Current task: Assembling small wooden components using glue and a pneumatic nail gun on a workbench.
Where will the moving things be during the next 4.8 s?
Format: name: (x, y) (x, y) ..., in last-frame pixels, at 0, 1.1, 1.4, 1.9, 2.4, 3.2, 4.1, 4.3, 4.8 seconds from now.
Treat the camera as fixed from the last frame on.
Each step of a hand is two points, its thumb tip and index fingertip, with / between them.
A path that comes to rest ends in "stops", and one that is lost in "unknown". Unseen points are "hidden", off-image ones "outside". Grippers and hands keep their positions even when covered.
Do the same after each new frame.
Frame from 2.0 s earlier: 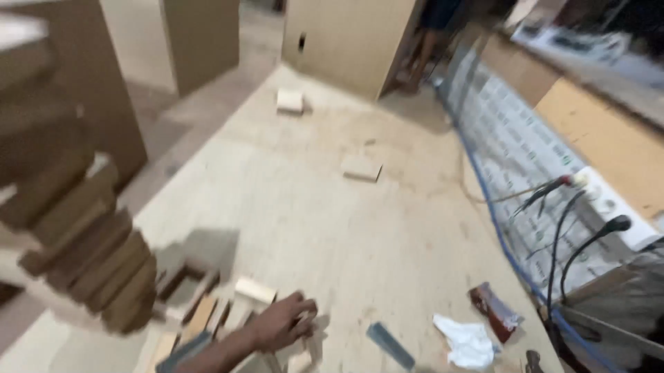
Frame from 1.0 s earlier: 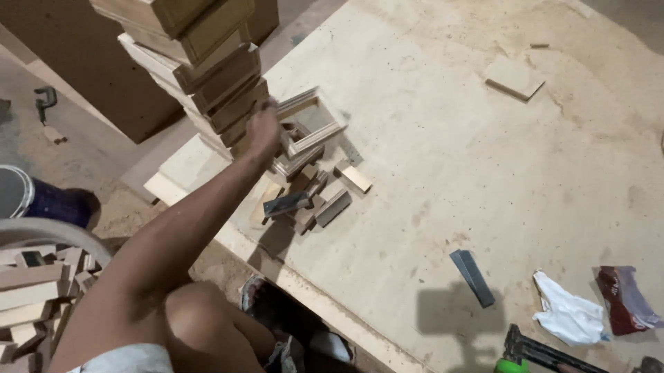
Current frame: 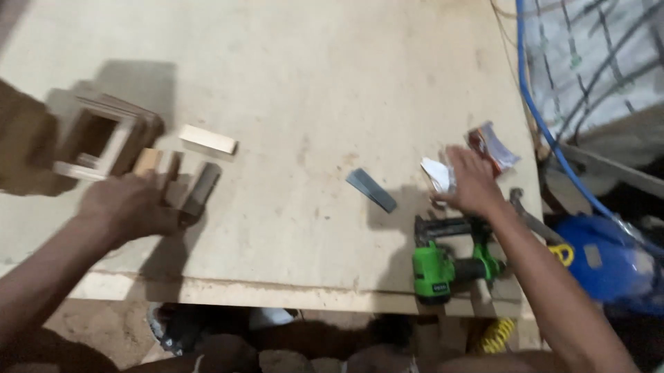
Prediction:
white plastic glue bag: (439, 174) (340, 244) (340, 249) (400, 181) (450, 194) stops
plywood strip with one dark face: hidden (275, 232) (273, 240) (242, 204) (271, 164) (298, 185) (320, 209) (318, 209) (304, 218)
brown plywood strip: (201, 191) (201, 191) (201, 191) (201, 191) (201, 191) (202, 176) (207, 173) (209, 177) (275, 205)
left hand: (197, 214)/(153, 224) (309, 247)/(307, 234) (311, 250)/(305, 247) (281, 210)/(293, 169) (286, 128)/(264, 81) (204, 212)/(192, 175) (207, 149)/(228, 165) (197, 139)/(240, 169) (298, 224)/(282, 192)
right hand: (433, 197)/(449, 149) (337, 253)/(336, 226) (326, 266)/(340, 247) (375, 184)/(401, 187) (332, 193)/(329, 155) (301, 195)/(316, 158) (341, 209)/(329, 197) (340, 209)/(328, 195) (302, 230)/(304, 202)

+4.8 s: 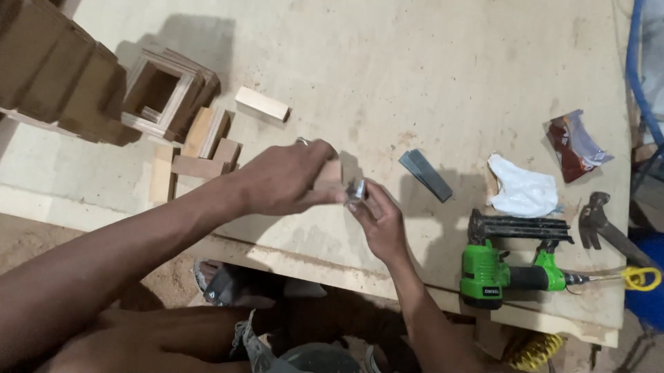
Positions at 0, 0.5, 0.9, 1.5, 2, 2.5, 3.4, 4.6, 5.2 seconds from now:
green pneumatic nail gun: (508, 264) (508, 264) (508, 264) (508, 264) (508, 264) (508, 264) (503, 255) (406, 191) (426, 180)
brown plywood strip: (328, 174) (333, 192) (331, 194) (331, 194) (333, 195) (334, 196) (340, 201) hidden hidden
left hand: (351, 197)/(336, 162) (342, 212)/(334, 184) (343, 212)/(342, 183) (337, 206)/(344, 182) (334, 205)/(334, 188) (334, 208)/(331, 192) (339, 212)/(344, 191) (335, 207)/(326, 197) (340, 181)/(335, 184)
right hand: (350, 205)/(356, 176) (340, 207)/(343, 182) (338, 209)/(342, 182) (339, 208)/(342, 183) (339, 207)/(341, 183) (340, 208)/(341, 183) (507, 265)/(489, 229) (432, 233)/(440, 221) (433, 217)/(435, 212)

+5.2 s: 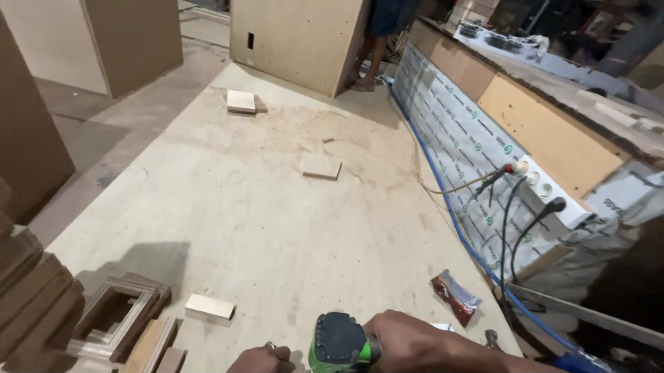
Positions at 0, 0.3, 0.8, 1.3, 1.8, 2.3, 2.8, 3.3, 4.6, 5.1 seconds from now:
green pneumatic nail gun: (348, 344) (344, 338) (325, 348) (323, 343) (322, 345) outside outside outside stops
plywood strip with one dark face: hidden hidden hidden hidden hidden outside (298, 353) (322, 370) (291, 372) (327, 369)
brown plywood strip: hidden outside outside outside outside outside (256, 367) outside (271, 369) (305, 344)
brown plywood strip: outside outside outside outside outside outside outside outside outside (169, 362)
left hand: (283, 368)/(279, 372) outside outside outside outside outside/(270, 365) (265, 372)/(262, 348) (280, 360)/(283, 355) outside/(256, 340) outside/(155, 372)
right hand: outside/(362, 371) outside outside/(365, 372) (357, 370)/(353, 365) (354, 368)/(353, 366) outside outside outside/(329, 351) outside (343, 339)/(349, 347)

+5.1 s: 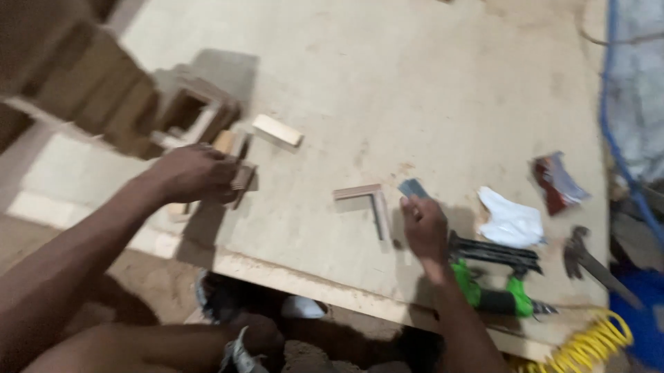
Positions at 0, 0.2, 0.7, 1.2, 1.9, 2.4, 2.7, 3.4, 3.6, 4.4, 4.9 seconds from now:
white plastic glue bag: (510, 221) (501, 215) (495, 202) (452, 249) (498, 211) (507, 216) stops
plywood strip with one dark face: (381, 214) (381, 214) (381, 214) (381, 214) (381, 214) (381, 214) (381, 214) (379, 213) (363, 193) (323, 191) (359, 219)
brown plywood strip: (237, 176) (261, 181) (365, 201) (370, 221) (352, 193) (385, 190) (447, 208) (426, 234) (432, 220) (359, 218) (353, 219)
left hand: (234, 195)/(226, 182) (250, 187)/(250, 164) (355, 204)/(367, 214) (371, 234)/(407, 219) (354, 165)/(385, 178) (388, 169)/(401, 166) (320, 197)/(368, 190) (351, 211)/(364, 202) (356, 229)/(356, 217) (318, 201)/(326, 166) (348, 234)/(351, 207)
right hand: (406, 197)/(410, 205) (491, 193)/(504, 190) (501, 197)/(492, 186) (421, 259)/(416, 233) (489, 199)/(508, 203) (376, 192)/(368, 189) (457, 207)/(416, 180) (437, 228)/(409, 220) (444, 226)/(415, 200) (353, 231)/(359, 207) (347, 230)/(348, 203)

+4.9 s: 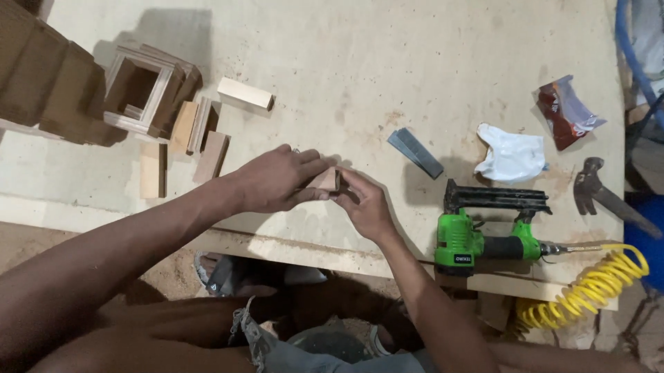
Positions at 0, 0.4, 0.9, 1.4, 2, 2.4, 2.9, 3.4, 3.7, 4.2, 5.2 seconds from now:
green pneumatic nail gun: (485, 231) (485, 231) (485, 231) (485, 231) (485, 231) (485, 231) (483, 233) (469, 223) (379, 171) (379, 162) (378, 153)
plywood strip with one dark face: (322, 180) (338, 173) (355, 162) (364, 160) (373, 158) (367, 157) (326, 176) (301, 187) (292, 190) (278, 194) (277, 193)
left hand: (331, 198)/(333, 169) (332, 198)/(333, 170) (328, 195)/(331, 169) (332, 195)/(332, 170) (331, 196)/(332, 171) (332, 195)/(331, 171) (337, 200)/(332, 178) (338, 200)/(329, 181) stops
right hand: (334, 193)/(331, 165) (332, 195)/(326, 173) (336, 194)/(328, 168) (340, 192)/(328, 164) (337, 193)/(329, 165) (346, 198)/(350, 156) (494, 274)/(489, 229) (487, 258)/(490, 236) (420, 201)/(437, 195) (421, 198)/(415, 192) (415, 187)/(414, 186)

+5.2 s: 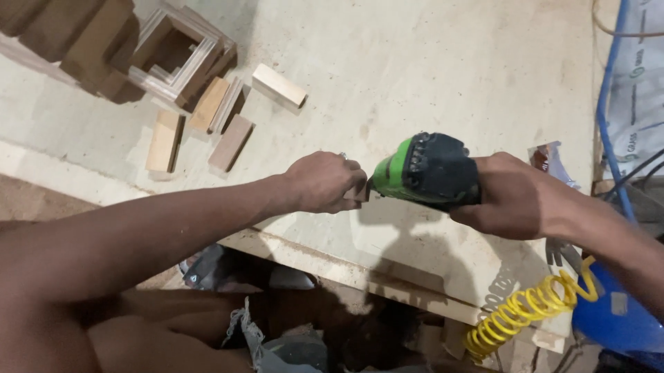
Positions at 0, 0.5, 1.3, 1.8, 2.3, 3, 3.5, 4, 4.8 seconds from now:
white plastic glue bag: (515, 195) (515, 195) (515, 195) (507, 187) (540, 202) (504, 265) (512, 210) (547, 217) (547, 217)
green pneumatic nail gun: (431, 172) (461, 222) (502, 287) stops
plywood strip with one dark face: (355, 192) (343, 189) (325, 186) (390, 167) (394, 186) (414, 169) (366, 194) (377, 162) (360, 198)
brown plywood strip: hidden hidden (352, 176) (433, 146) (450, 164) (474, 147) (421, 128) (384, 96) (341, 187)
brown plywood strip: hidden hidden (326, 213) (404, 206) (415, 229) (433, 217) (381, 173) (442, 137) (387, 197)
left hand: (360, 210)/(355, 191) (366, 196)/(382, 173) (326, 221)/(355, 148) (397, 222)/(428, 139) (400, 246)/(454, 151) (424, 231)/(472, 131) (385, 172)/(414, 120) (387, 68)/(419, 123) (239, 151)/(224, 123)
right hand: (458, 211)/(454, 210) (449, 171)/(438, 146) (498, 267)/(497, 234) (492, 177)/(494, 176) (484, 207)/(494, 191) (487, 270)/(498, 255) (502, 199)/(521, 205) (415, 158)/(404, 146) (373, 209)/(376, 194)

